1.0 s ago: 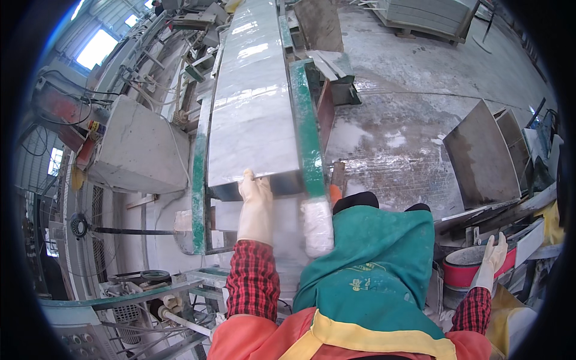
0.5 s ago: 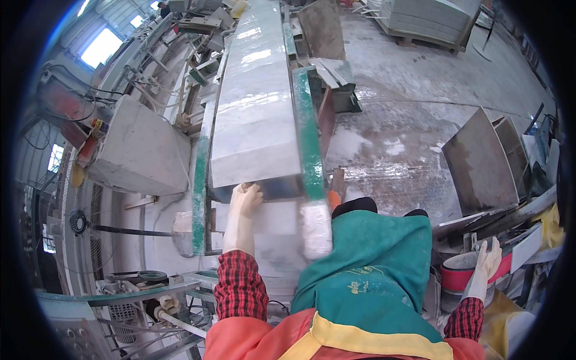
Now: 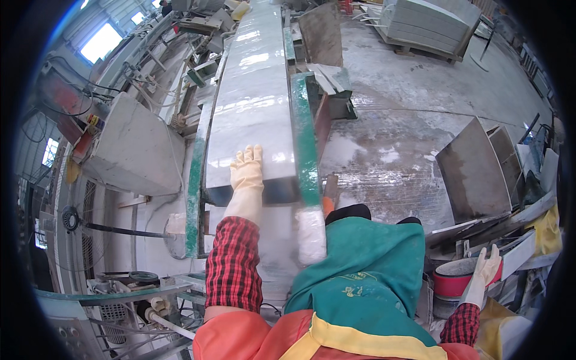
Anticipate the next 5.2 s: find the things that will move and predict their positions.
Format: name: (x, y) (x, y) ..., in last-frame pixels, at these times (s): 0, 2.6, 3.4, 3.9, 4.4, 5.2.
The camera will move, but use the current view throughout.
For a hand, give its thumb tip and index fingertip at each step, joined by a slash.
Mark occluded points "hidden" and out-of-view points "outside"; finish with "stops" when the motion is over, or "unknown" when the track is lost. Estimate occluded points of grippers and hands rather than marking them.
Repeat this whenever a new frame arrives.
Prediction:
narrow white marble tile: (250, 169) (251, 153) (252, 152) (250, 152) (250, 150) (253, 148)
left hand: (254, 170)/(257, 146) (252, 155)/(253, 140) (250, 152)/(252, 137) (252, 154)/(250, 135) (250, 150)/(252, 136) (252, 156)/(248, 137)

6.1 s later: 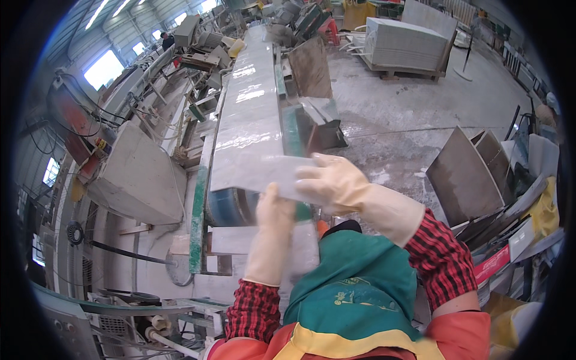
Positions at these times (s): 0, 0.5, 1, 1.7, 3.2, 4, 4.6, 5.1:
narrow white marble tile: (290, 177) (245, 200) (247, 197) (248, 194) (251, 188) (250, 184) stops
narrow white marble tile: (521, 240) (521, 240) (521, 240) (521, 240) (521, 240) (510, 246) stops
left hand: (271, 185)/(278, 174) (233, 207)/(235, 205) (235, 203)/(239, 201) (237, 202)/(237, 200) (238, 200)/(242, 203) (236, 197)/(242, 173) (240, 190)/(241, 169) (238, 193)/(241, 168)
right hand: (325, 199)/(308, 186) (411, 191)/(412, 173) (488, 252)/(493, 245) (482, 252)/(488, 246) (468, 258)/(476, 250) (489, 252)/(500, 244) (483, 255)/(494, 248) unknown

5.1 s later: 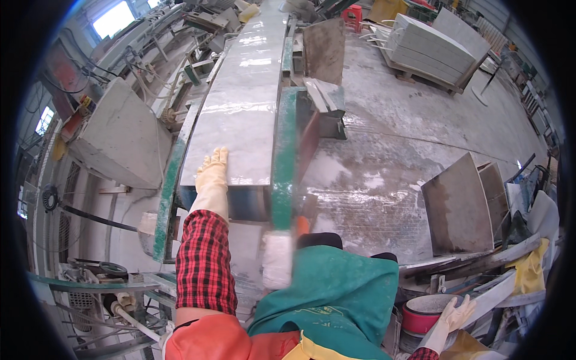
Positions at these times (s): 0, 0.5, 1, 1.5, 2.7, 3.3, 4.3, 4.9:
narrow white marble tile: (227, 171) (227, 169) (227, 167) (234, 163) (237, 156) (231, 151) stops
narrow white marble tile: (486, 299) (486, 298) (485, 301) (487, 299) (492, 294) (269, 187) (218, 191) (224, 183)

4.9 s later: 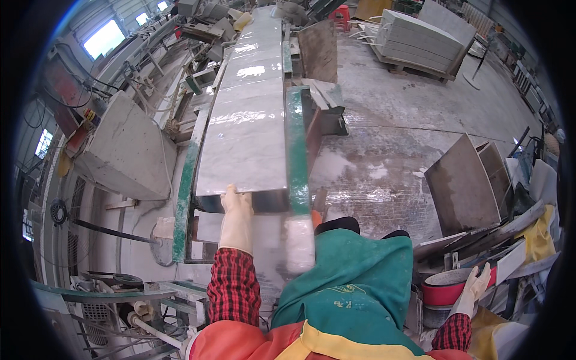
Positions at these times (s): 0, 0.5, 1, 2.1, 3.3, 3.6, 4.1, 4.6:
narrow white marble tile: (241, 178) (241, 178) (240, 175) (240, 173) (235, 162) stops
left hand: (230, 185)/(231, 183) (232, 202)/(224, 191) (234, 180)/(241, 157) (232, 174)/(238, 153) (231, 187)/(233, 151) (232, 182)/(234, 148) (238, 151)/(231, 148) (242, 149)/(239, 153)

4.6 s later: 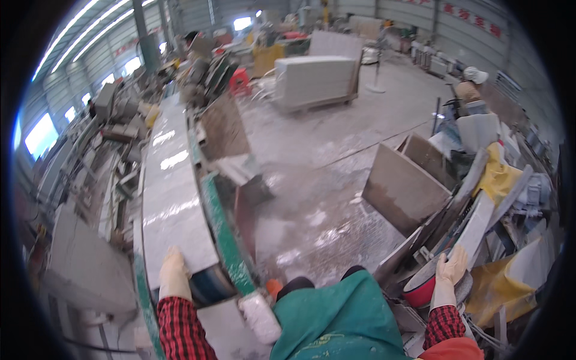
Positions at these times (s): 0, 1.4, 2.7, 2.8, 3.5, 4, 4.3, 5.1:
narrow white marble tile: (473, 229) (475, 223) (184, 287) (185, 286) (184, 277) stops
left hand: (179, 250)/(178, 253) (212, 247)/(202, 239) (180, 294)/(181, 293) (179, 293)/(183, 292) (179, 283)/(184, 279) (178, 282)/(183, 281) (183, 280)/(183, 279) (193, 289)/(195, 291)
right hand: (446, 257)/(460, 245) (481, 225)/(480, 225) (401, 229)/(403, 215) (434, 228)/(441, 216) (451, 247)/(459, 239) (450, 250)/(458, 241) (449, 252)/(457, 242) (441, 258)/(451, 247)

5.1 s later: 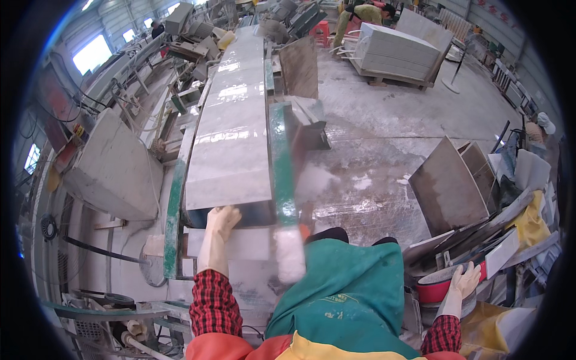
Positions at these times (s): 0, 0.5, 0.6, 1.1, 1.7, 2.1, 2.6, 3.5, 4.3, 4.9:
narrow white marble tile: (229, 191) (231, 187) (231, 186) (229, 186) (229, 183) (229, 182) (229, 182) (231, 179) (230, 178) (231, 174)
narrow white marble tile: (501, 254) (501, 256) (500, 257) (499, 258) (497, 259) (496, 261) (495, 261) (492, 263) (497, 258) (497, 260)
left hand: (233, 207)/(233, 209) (233, 193)/(237, 169) (232, 191)/(237, 168) (229, 187)/(235, 167) (229, 182)/(235, 165) (227, 186)/(236, 163) (226, 191)/(235, 161) (234, 173)/(236, 159) (233, 177)/(238, 157) (238, 176)/(245, 156)
right hand: (463, 269)/(474, 263) (485, 263)/(497, 263) (482, 264)/(493, 265) unknown

